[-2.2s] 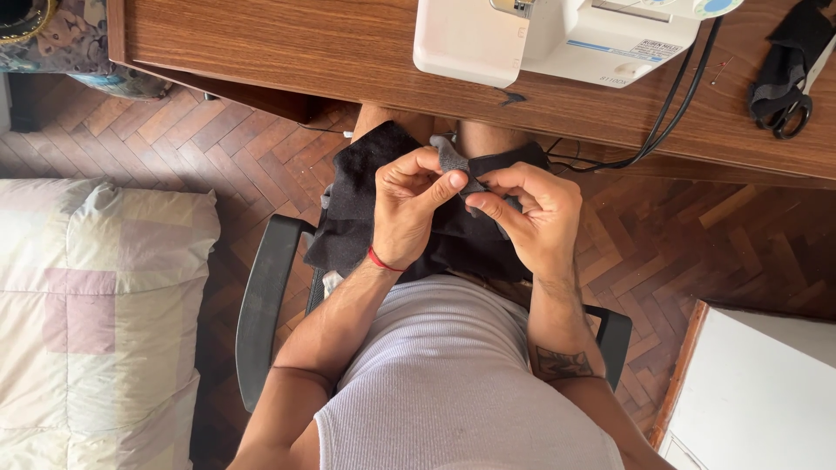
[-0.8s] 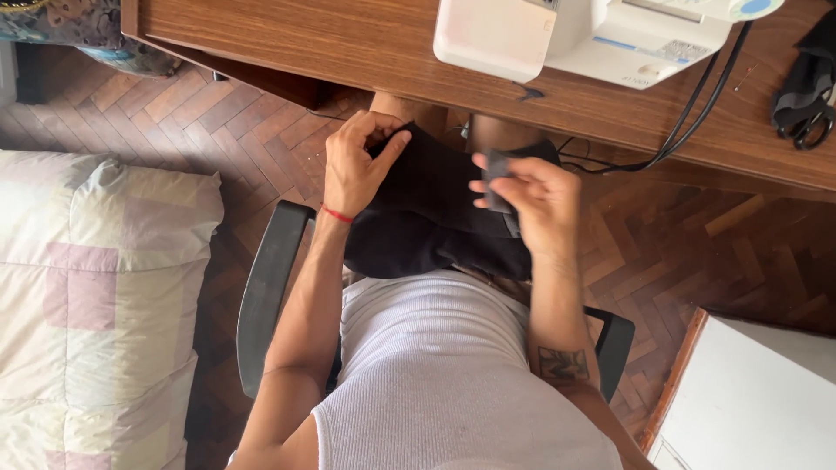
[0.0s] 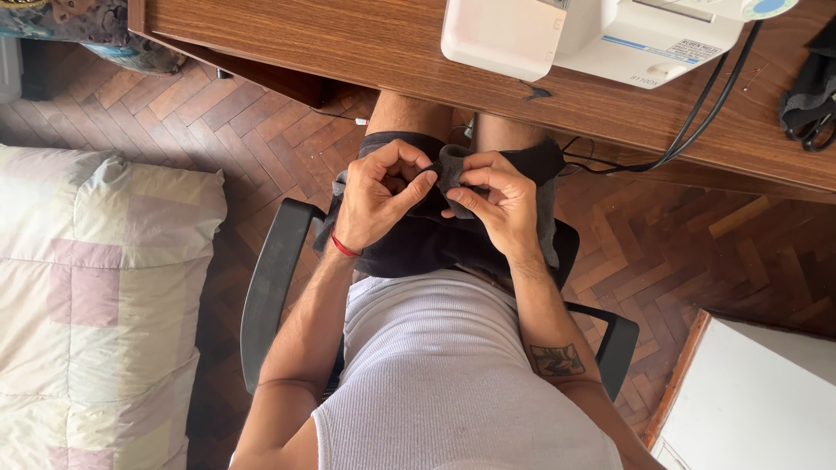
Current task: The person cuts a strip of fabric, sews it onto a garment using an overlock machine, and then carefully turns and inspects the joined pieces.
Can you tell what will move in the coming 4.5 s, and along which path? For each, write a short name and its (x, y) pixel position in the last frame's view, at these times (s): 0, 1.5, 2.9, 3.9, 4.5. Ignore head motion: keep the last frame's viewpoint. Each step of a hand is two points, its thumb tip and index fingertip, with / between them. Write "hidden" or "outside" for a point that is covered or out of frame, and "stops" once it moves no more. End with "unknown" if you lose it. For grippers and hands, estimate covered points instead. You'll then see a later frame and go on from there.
grey fabric strip: (452, 172) (468, 181) (486, 184) (480, 168) (477, 169)
left hand: (433, 176)/(429, 172) (436, 178)/(434, 182) (464, 215)/(470, 202) (466, 197)/(465, 189) (467, 202)/(457, 185)
right hand: (448, 191)/(452, 185) (468, 196)/(473, 192) (490, 205)/(501, 199) (478, 191)/(465, 193) (471, 199)/(462, 189)

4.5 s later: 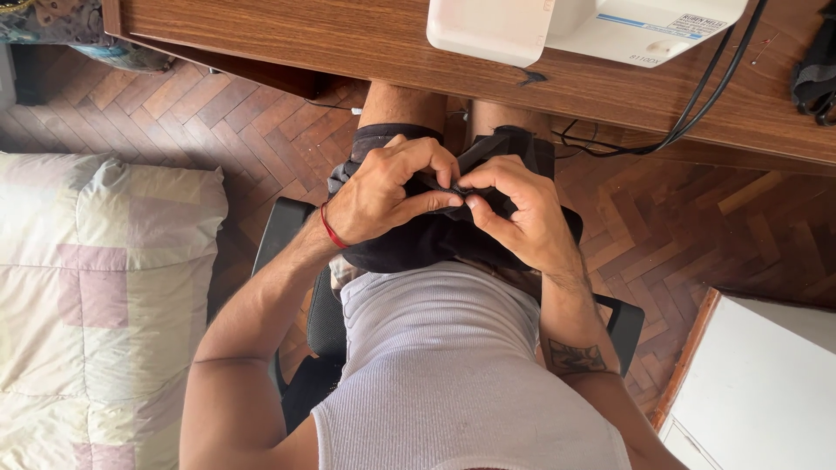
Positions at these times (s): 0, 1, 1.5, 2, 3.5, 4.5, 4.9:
grey fabric strip: (473, 167) (458, 180) (456, 187) (457, 190) (455, 198) stops
left hand: (463, 202)/(452, 185) (451, 207)/(447, 191) (451, 215)/(441, 205) (450, 210)/(444, 203) (450, 192)/(449, 182) (455, 206)/(455, 191) (454, 199)/(456, 191)
right hand: (468, 198)/(458, 188) (456, 206)/(464, 194) (457, 214)/(468, 207) (458, 207)/(470, 205) (466, 186)/(459, 191) (456, 204)/(464, 197) (457, 201)/(468, 190)

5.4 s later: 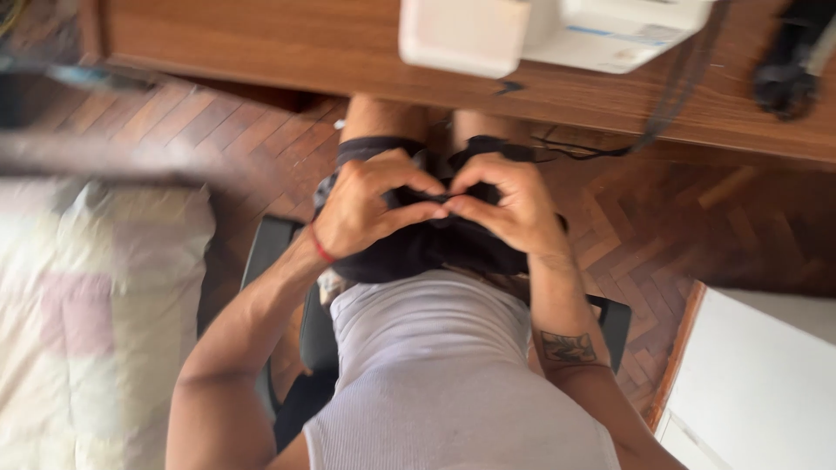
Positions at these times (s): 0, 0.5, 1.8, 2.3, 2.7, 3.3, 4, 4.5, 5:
black garment: (428, 245) (455, 235) (437, 235) (420, 237) (415, 238) (415, 240) (421, 245) (428, 251) (440, 243)
grey fabric strip: (441, 196) (452, 199) (450, 194) (446, 194) (441, 192) (439, 194) (424, 199) (430, 189) (414, 206)
sewing pin: hidden hidden (692, 123) (453, 201) (442, 191) (440, 193) (439, 204) (432, 221) hidden
left hand: (442, 211)/(441, 191) (441, 198)/(436, 186) (435, 180)/(429, 173) (429, 176)/(428, 166) (428, 178)/(424, 167) (431, 183)/(431, 172) (428, 192)/(438, 195) (433, 242)/(431, 211) (406, 259)/(406, 253)
right hand: (444, 201)/(452, 195) (719, 79)/(725, 75) (676, 132)/(682, 128) (461, 213)/(477, 214) (447, 194)/(458, 206) (442, 195)/(455, 201) (450, 203)/(489, 208) (435, 228)/(474, 221) (425, 247)/(411, 235)

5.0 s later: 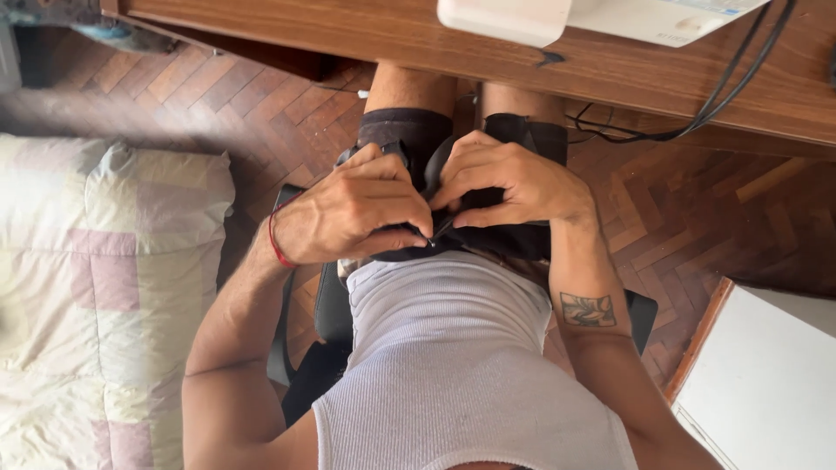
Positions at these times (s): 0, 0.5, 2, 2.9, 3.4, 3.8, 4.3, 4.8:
black garment: (464, 225) (459, 223) (446, 213) (429, 214) (437, 213) stops
grey fabric strip: (439, 183) (440, 204) (448, 163) (434, 190) (435, 173) (430, 175) (433, 177) (448, 169)
left hand: (427, 239)/(427, 232) (404, 246)/(406, 253) (379, 219)/(371, 207) (355, 194)/(350, 192) (355, 193)/(350, 192) (353, 193)/(349, 193) (359, 194)/(355, 195) (461, 231)/(444, 203)
right hand: (447, 228)/(433, 214) (471, 211)/(465, 191) (523, 137)/(543, 113) (516, 219)/(495, 182) (517, 178)/(524, 145) (504, 179)/(515, 152) (503, 171)/(515, 147) (489, 197)/(497, 156)

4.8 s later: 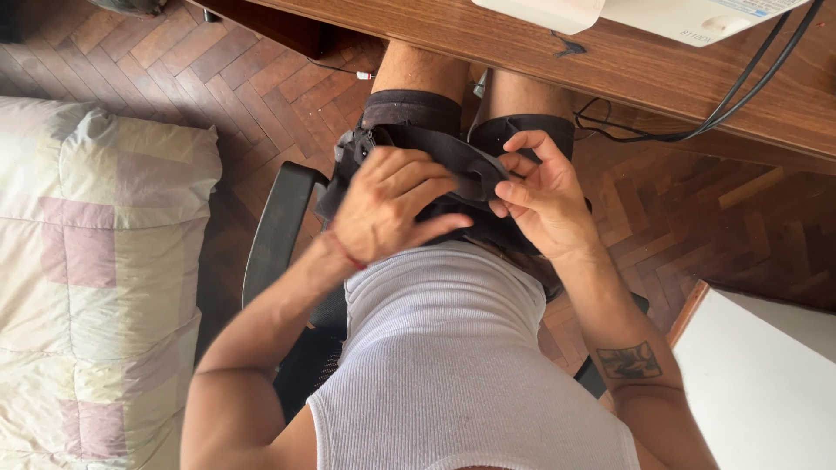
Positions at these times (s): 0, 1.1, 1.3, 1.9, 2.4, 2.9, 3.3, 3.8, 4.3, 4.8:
black garment: (451, 202) (392, 175) (388, 176) (387, 177) (388, 179) (390, 178) (395, 178) (401, 179) (398, 174) (421, 205)
grey fabric strip: (457, 157) (438, 146) (436, 144) (438, 144) (422, 151) (420, 162) (431, 165) (433, 176) (440, 179) (462, 189)
left hand: (471, 220)/(455, 191) (488, 175)/(484, 170) (491, 180)/(487, 175) (495, 190)/(493, 175) (493, 193)/(499, 179) (498, 212)/(485, 216) (482, 224)/(484, 229) (477, 229)/(471, 237) (475, 215)/(460, 229) (394, 177)/(403, 137)
right hand: (497, 187)/(508, 146) (499, 183)/(511, 175) (497, 184)/(511, 173) (490, 177)/(513, 178) (482, 206)/(479, 156) (500, 228)/(493, 202) (498, 228)/(483, 209) (489, 232)/(491, 209) (477, 236)/(465, 214) (533, 227)/(534, 217)

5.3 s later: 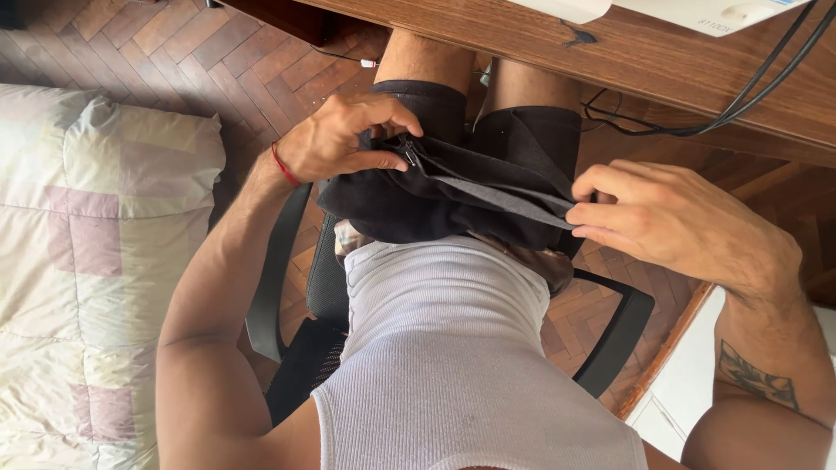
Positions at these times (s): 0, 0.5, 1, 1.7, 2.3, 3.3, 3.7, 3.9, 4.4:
black garment: (438, 198) (443, 202) (443, 204) (442, 207) (449, 207) (449, 202) (459, 190) (459, 190) (400, 179)
grey fabric strip: (490, 195) (485, 177) (490, 169) (480, 179) (490, 172) (415, 252) (410, 254) (413, 255) (428, 226)
left hand: (406, 168)/(416, 133) (394, 166)/(389, 153) (385, 164)/(398, 159) (400, 154)/(396, 142) (392, 158)/(406, 158) (467, 157)/(453, 151) (498, 131)/(470, 127) (501, 136)/(479, 124) (488, 246)/(476, 212)
right hand: (593, 223)/(591, 223) (588, 217)/(596, 197) (584, 192)/(593, 176) (576, 196)/(592, 202) (587, 199)/(585, 179) (460, 311)/(466, 313) (457, 304)/(459, 315) (462, 298)/(461, 314) (464, 214)/(473, 219)

